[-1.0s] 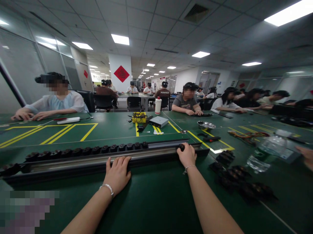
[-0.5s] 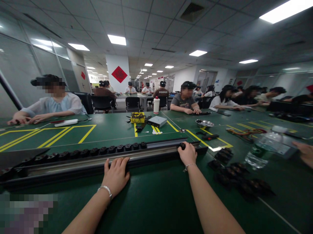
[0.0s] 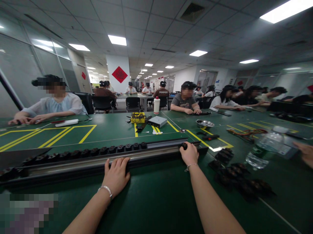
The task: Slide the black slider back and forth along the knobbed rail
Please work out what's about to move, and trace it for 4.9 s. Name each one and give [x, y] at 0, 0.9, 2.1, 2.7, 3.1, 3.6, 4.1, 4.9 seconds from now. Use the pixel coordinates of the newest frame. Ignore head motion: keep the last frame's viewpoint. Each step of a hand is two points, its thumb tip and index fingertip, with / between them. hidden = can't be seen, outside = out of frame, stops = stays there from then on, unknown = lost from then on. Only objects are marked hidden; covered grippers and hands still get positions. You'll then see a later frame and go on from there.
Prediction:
black knobbed slider: [184, 146] [186, 146] [187, 146] [187, 146] [188, 146] [189, 146] stops
right hand: [183, 147]/[184, 144] [184, 147]/[185, 143] [186, 147]/[187, 143] [186, 147]/[187, 143] [186, 147]/[187, 143] [188, 147]/[189, 143] stops

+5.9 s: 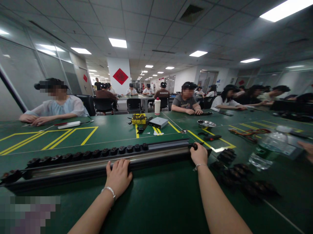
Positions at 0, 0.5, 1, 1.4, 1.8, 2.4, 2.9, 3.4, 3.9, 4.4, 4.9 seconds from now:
black knobbed slider: [195, 147] [194, 147] [196, 147] [197, 146] [198, 146] [199, 146] [201, 146] stops
right hand: [193, 148]/[194, 143] [193, 148]/[194, 144] [194, 147]/[196, 143] [196, 147]/[197, 143] [197, 147]/[198, 143] [198, 147]/[199, 143] [199, 147]/[200, 143] stops

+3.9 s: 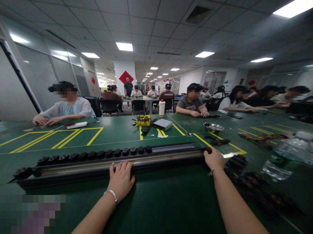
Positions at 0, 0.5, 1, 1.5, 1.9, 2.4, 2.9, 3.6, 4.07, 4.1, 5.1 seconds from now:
black knobbed slider: [208, 151] [209, 151] [209, 151] [211, 150] [213, 150] [216, 151] [218, 152] [221, 153] [222, 154] [222, 154] [233, 159]
left hand: [132, 175]/[133, 165] [131, 175]/[133, 165] [132, 175]/[133, 166] [131, 175]/[133, 166] [131, 174]/[133, 166] [131, 174]/[133, 168] [135, 171]/[132, 170] stops
right hand: [206, 152]/[208, 148] [207, 151]/[208, 147] [207, 151]/[209, 147] [209, 151]/[211, 147] [211, 151]/[213, 148] [215, 152]/[217, 148] [217, 152]/[219, 149] [220, 153]/[223, 148] [223, 155]/[222, 149] [223, 155]/[222, 150] [216, 153]/[230, 154]

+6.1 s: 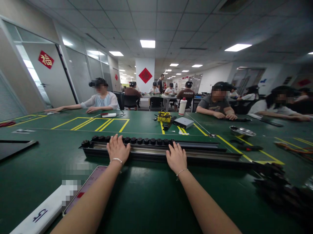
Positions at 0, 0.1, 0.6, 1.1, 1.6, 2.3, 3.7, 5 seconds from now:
black knobbed slider: [86, 144] [86, 144] [86, 144] [87, 144] [90, 144] [92, 144] stops
left hand: [128, 144]/[121, 136] [121, 143]/[111, 136] [101, 143]/[80, 140] [100, 143]/[84, 141] unknown

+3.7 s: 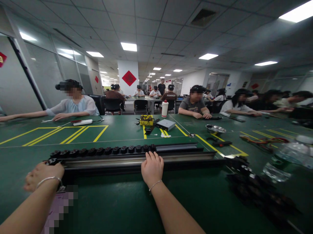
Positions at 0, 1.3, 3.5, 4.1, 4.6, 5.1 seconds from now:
black knobbed slider: [51, 163] [54, 162] hidden hidden [65, 161] [67, 161]

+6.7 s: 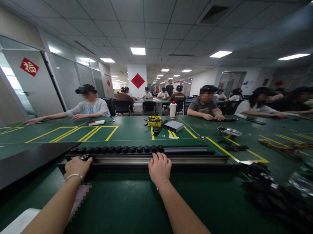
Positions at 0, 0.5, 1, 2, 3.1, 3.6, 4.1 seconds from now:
black knobbed slider: [84, 158] [85, 158] [86, 158] [91, 158] [94, 158] stops

